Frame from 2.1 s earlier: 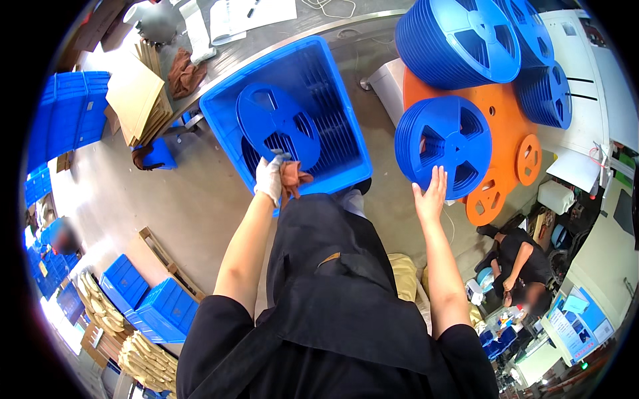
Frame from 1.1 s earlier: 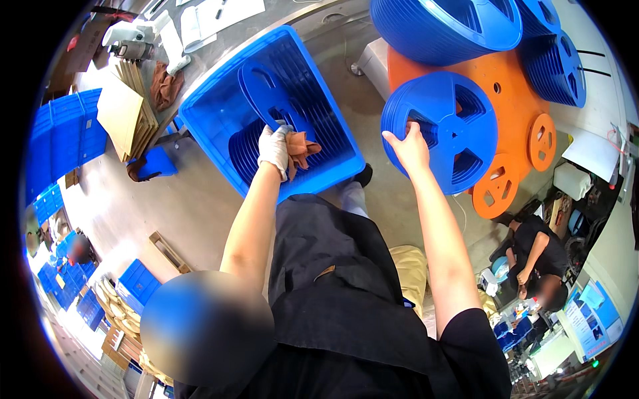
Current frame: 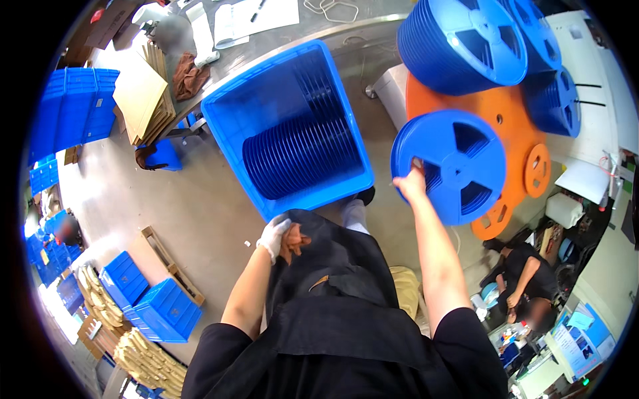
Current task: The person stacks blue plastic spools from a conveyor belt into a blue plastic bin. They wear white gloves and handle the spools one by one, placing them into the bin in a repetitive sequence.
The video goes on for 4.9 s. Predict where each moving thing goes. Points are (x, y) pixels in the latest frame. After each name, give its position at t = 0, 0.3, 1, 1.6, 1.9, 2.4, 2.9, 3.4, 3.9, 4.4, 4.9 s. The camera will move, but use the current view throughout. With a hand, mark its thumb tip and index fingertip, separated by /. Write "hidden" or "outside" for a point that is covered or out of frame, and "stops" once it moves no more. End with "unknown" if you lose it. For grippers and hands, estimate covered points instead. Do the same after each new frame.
orange-brown cloth rag: (293, 241) (288, 255) (258, 198) (242, 233) (235, 249) (226, 273) (293, 260) (307, 189) (317, 156) (329, 180) (301, 176)
stack of blue plastic spools: (449, 168) (449, 185) (332, 235) (350, 234) (353, 229) (410, 247) (443, 233) (460, 211) (461, 209) (474, 167) (459, 167)
blue plastic spool: (453, 169) (462, 186) (326, 237) (343, 229) (332, 233) (250, 192) (330, 174) (282, 144) (292, 111) hidden hidden
blue plastic spool: hidden hidden hidden hidden hidden (382, 262) (433, 248) (457, 215) (456, 201) (477, 164) (455, 165)
left hand: (289, 220)/(288, 215) (290, 261)/(293, 245) (296, 236)/(296, 220) (231, 241)/(239, 224) (255, 256)/(268, 243) (210, 249)/(232, 237) (277, 233)/(290, 222) (290, 167)/(289, 164) (306, 134)/(306, 132) (333, 172)/(330, 143) (347, 195)/(366, 182)
right hand: (395, 179)/(412, 156) (414, 210)/(418, 196) (387, 331)/(372, 308) (417, 329)/(399, 313) (432, 319)/(405, 299) (450, 270)/(428, 258) (481, 258)/(465, 250) (504, 240)/(490, 231) (503, 236)/(489, 228) (556, 215)/(540, 208) (565, 199)/(544, 189)

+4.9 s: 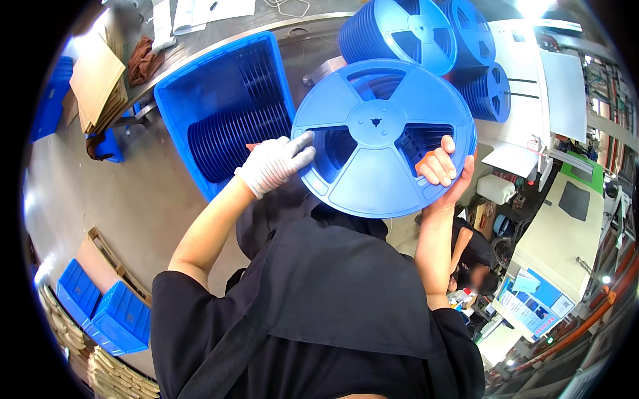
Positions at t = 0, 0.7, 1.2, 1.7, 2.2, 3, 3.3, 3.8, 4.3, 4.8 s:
orange-brown cloth rag: (253, 148) (340, 131) (271, 173) (278, 194) (229, 194) (252, 137) (259, 143) (255, 151) (263, 187) (242, 191)
stack of blue plastic spools: (384, 140) (353, 157) (359, 155) (375, 143) (367, 153) (375, 158) (379, 153) (370, 139) (386, 152) (370, 154)
blue plastic spool: (379, 133) (344, 156) (348, 151) (314, 120) (242, 105) (235, 101) (249, 98) hidden hidden hidden
blue plastic spool: hidden hidden hidden (363, 135) (357, 148) (367, 155) (370, 150) (366, 130) (299, 109) (272, 114)
blue plastic spool: hidden hidden hidden hidden hidden hidden hidden hidden (378, 148) (363, 150)
left hand: (291, 164)/(308, 151) (356, 138)/(358, 130) (273, 174)/(286, 153) (273, 181)/(281, 168) (215, 167)/(223, 156) (244, 118)/(247, 119) (251, 130)/(242, 116) (293, 163)/(313, 149) (264, 164)/(272, 156) (237, 165)/(245, 157)
right hand: (473, 157)/(454, 150) (435, 163)/(412, 163) (440, 147)/(417, 147) (426, 121)/(397, 110) (405, 152)/(391, 146) (402, 172)/(391, 165) (411, 173)/(398, 164) (450, 149)/(432, 141) (424, 141)/(404, 133) (409, 146)/(390, 140)

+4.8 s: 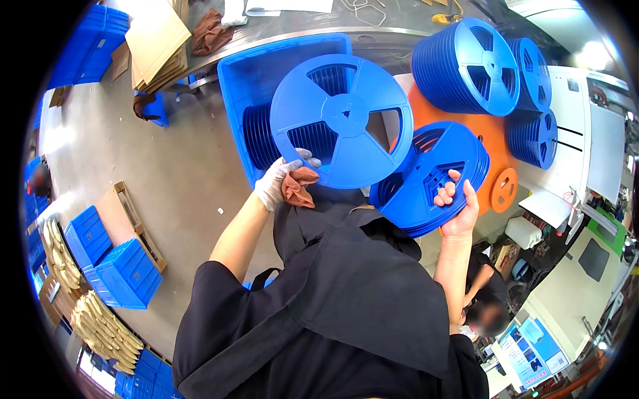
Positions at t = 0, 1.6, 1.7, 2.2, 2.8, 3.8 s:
orange-brown cloth rag: (299, 187) (317, 144) (315, 144) (332, 199) (315, 191) (295, 144)
stack of blue plastic spools: (431, 180) (436, 165) (435, 165) (446, 189) (436, 192) (421, 177)
blue plastic spool: (425, 175) (434, 159) (434, 159) (401, 137) (377, 129) (289, 100)
left hand: (300, 161)/(307, 153) (347, 166)/(377, 160) (346, 166)/(375, 160) (341, 183)/(349, 178) (321, 167)/(330, 161) (291, 123)/(290, 121)
right hand: (468, 181)/(452, 171) (502, 216)/(490, 208) (502, 214)/(490, 206) (490, 183)/(474, 173) (458, 191)/(445, 187) (434, 186)/(425, 184)

